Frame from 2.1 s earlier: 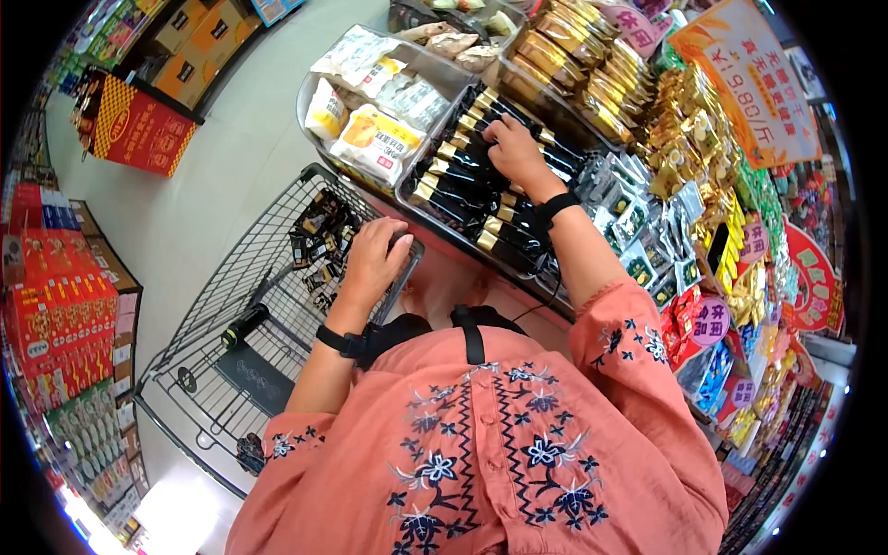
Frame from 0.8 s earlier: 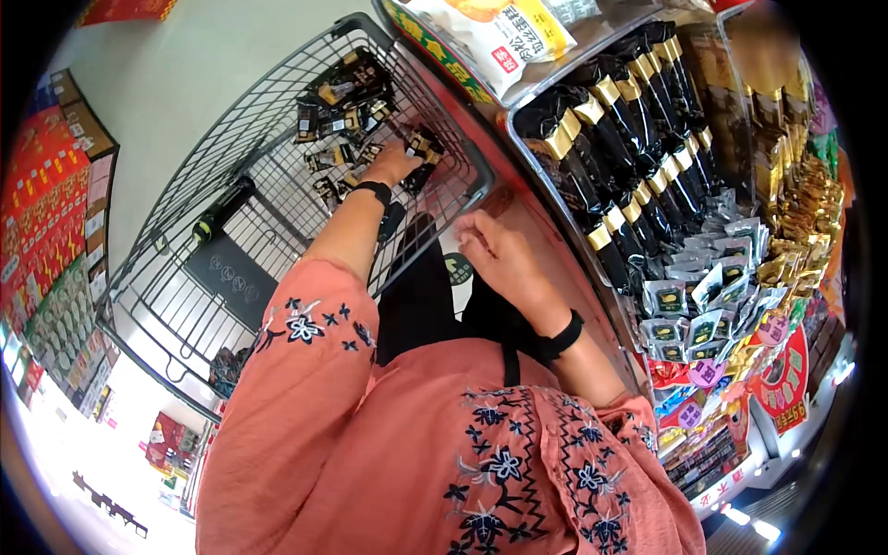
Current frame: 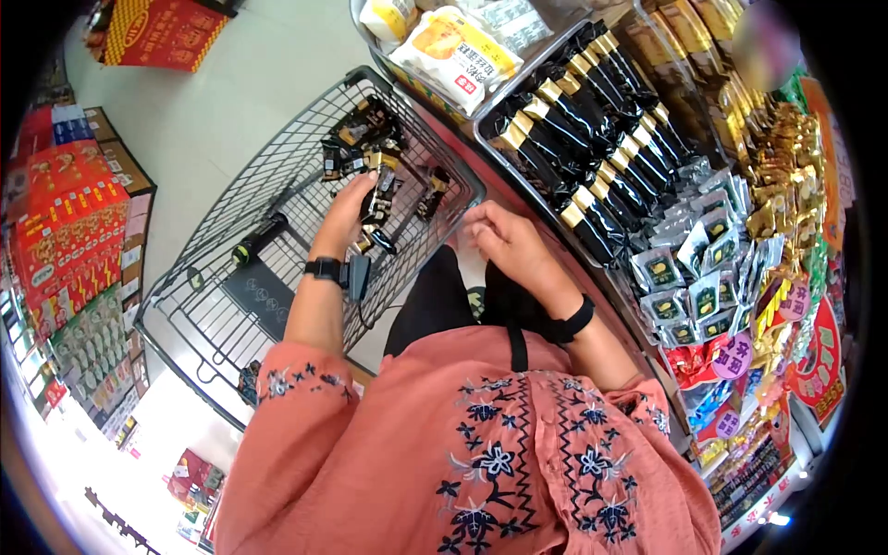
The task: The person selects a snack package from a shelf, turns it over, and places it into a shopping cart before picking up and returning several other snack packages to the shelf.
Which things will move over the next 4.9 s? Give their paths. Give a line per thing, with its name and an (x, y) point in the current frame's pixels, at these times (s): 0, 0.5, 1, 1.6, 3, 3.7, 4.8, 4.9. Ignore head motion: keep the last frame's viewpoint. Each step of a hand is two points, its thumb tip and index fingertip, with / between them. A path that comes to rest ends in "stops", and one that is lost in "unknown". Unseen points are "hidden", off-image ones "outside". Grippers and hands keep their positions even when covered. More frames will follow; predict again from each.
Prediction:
black and gold snack packet: (377, 191) (513, 232) (626, 202) (680, 206) (639, 187) (665, 183) (655, 184) (654, 184)
left hand: (373, 174)/(388, 176) (478, 201)/(504, 183) (574, 187)/(570, 165) (629, 192)/(622, 160) (622, 128)/(615, 128) (525, 166)/(555, 143) (532, 167)/(567, 145) (533, 168)/(569, 146)
right hand: (476, 229)/(468, 221) (569, 192)/(544, 158) (672, 189)/(651, 163) (707, 213)/(686, 194) (652, 215)/(635, 197) (674, 203)/(662, 190) (666, 205)/(654, 195) (664, 205)/(653, 195)

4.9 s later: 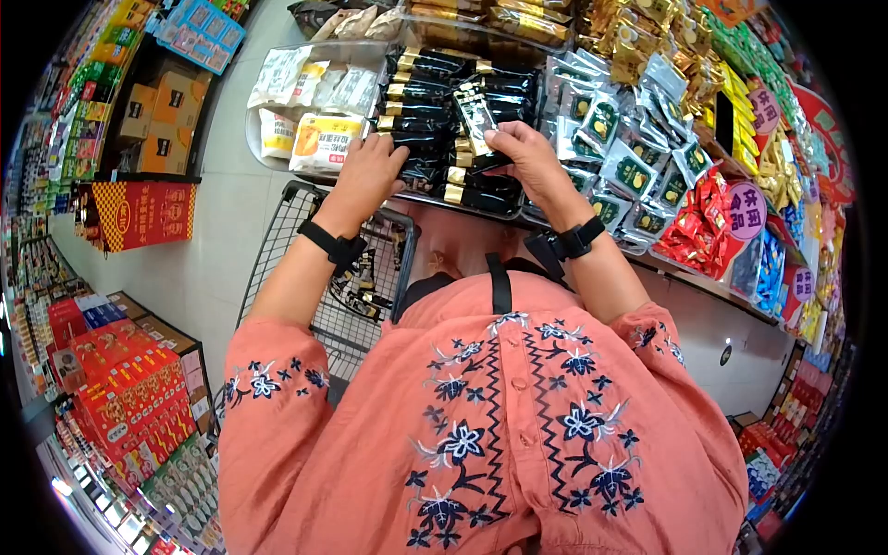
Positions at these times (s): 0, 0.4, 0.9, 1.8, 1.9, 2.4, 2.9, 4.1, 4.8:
left hand: (398, 183)/(406, 151) (399, 183)/(402, 156) (415, 183)/(408, 152) (419, 163)/(409, 146) (414, 162)/(408, 147) (400, 159)/(405, 149) (402, 165)/(400, 149) (397, 172)/(392, 161) (386, 181)/(389, 159)
right hand: (487, 132)/(488, 133) (488, 135)/(488, 136) (488, 140)/(501, 136) (496, 148)/(506, 125) (495, 150)/(502, 124) (432, 165)/(433, 154) (431, 168)/(434, 162) (426, 160)/(427, 148) (427, 153)/(430, 141)

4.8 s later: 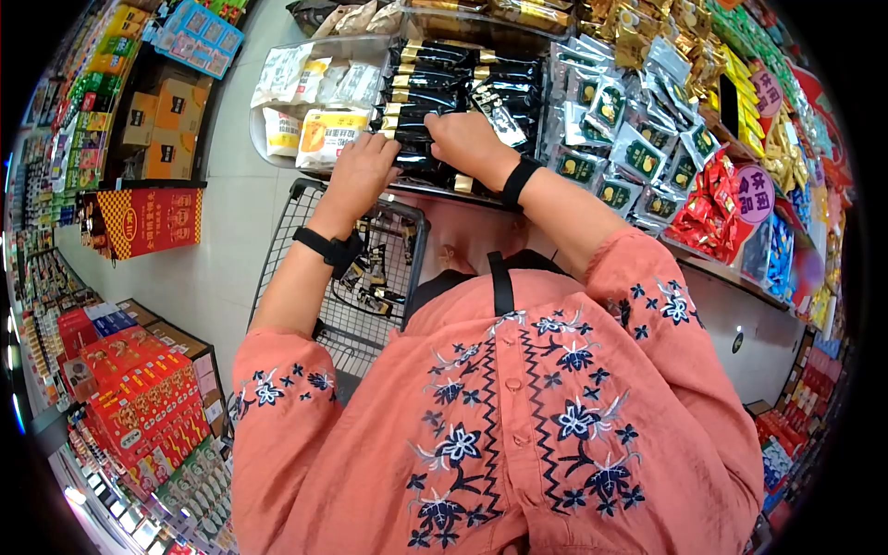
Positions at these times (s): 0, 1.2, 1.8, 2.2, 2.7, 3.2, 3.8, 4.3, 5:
black and gold snack packet: (498, 117) (498, 117) (498, 117) (498, 117) (490, 104) (440, 135) (385, 134) (403, 171) (412, 173)
left hand: (394, 172)/(397, 151) (385, 169)/(379, 143) (388, 163)/(384, 132) (384, 165)/(386, 141) (385, 166)/(386, 145) (387, 148)/(388, 139) (379, 156)/(369, 133) (371, 184)/(382, 160) (389, 178)/(402, 161)
right hand: (435, 143)/(437, 131) (425, 173)/(425, 148) (429, 157)/(427, 146) (429, 160)/(428, 145) (488, 128)/(507, 100) (443, 137)/(446, 124) (408, 151)/(407, 149) (433, 164)/(423, 160) (423, 175)/(422, 160)

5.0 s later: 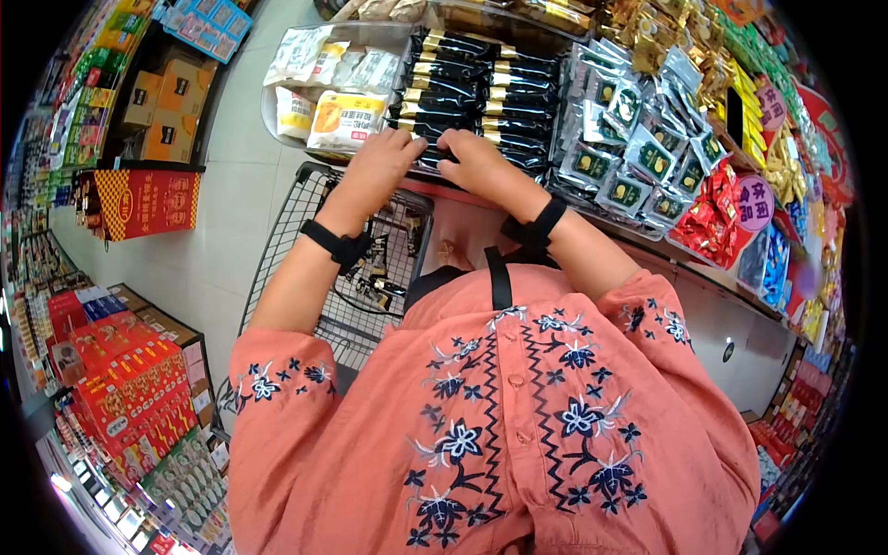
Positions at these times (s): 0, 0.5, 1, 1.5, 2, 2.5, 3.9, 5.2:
left hand: (407, 161)/(422, 145) (397, 162)/(400, 146) (398, 158)/(400, 137) (490, 180)/(496, 160) (506, 145)/(506, 121) (535, 114)/(530, 87) (543, 77)/(516, 74) (514, 76)/(519, 63)
right hand: (442, 161)/(441, 147) (437, 168)/(434, 151) (445, 161)/(443, 150) (519, 188)/(517, 167) (527, 175)/(523, 165) (532, 179)/(531, 169) (539, 185)/(538, 171) (540, 183)/(538, 172)

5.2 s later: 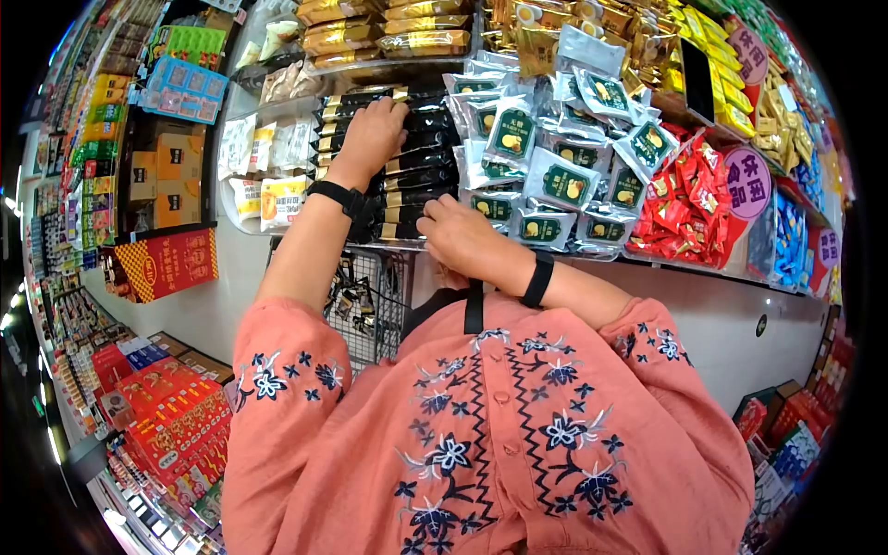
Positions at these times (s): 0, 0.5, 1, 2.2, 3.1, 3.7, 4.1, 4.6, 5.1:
left hand: (403, 128)/(403, 113) (417, 156)/(414, 148) (427, 166)/(420, 152) (414, 183)/(421, 151) (425, 196)/(419, 186) (419, 203)/(418, 187) (393, 239)/(394, 226) (398, 251)/(397, 234) (372, 259)/(369, 241)
right hand: (433, 244)/(430, 233) (431, 241)/(427, 233) (431, 243)/(427, 234) (432, 246)/(427, 238) (433, 247)/(427, 235) (432, 240)/(426, 229) (431, 226)/(429, 216) (427, 241)/(431, 237) (413, 230)/(414, 220)

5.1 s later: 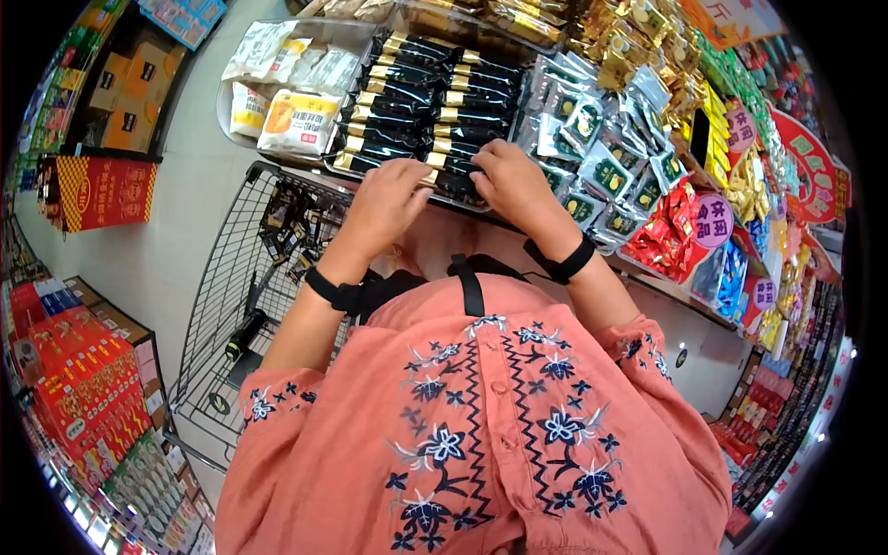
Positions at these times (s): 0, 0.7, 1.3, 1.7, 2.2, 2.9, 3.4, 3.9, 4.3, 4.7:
black and gold snack packet: hidden (259, 254) (269, 238) (272, 231) (265, 224) (307, 183) (391, 158) (403, 152) (399, 138) (410, 112)
left hand: (428, 193)/(429, 173) (251, 267)/(249, 266) (277, 233)/(264, 238) (276, 212)/(272, 231) (260, 227)/(267, 232) (267, 198)/(279, 189) (325, 156)/(345, 154) (339, 150)/(358, 152) (344, 149)/(347, 133) (366, 105)/(366, 99)
right hand: (476, 176)/(476, 168) (357, 241)/(354, 237) (350, 267)/(350, 266) (358, 258)/(360, 258) (344, 252)/(345, 250) (342, 159)/(338, 159) (437, 124)/(422, 137) (448, 124)/(437, 139) (449, 139)/(435, 117) (452, 121)/(449, 105)

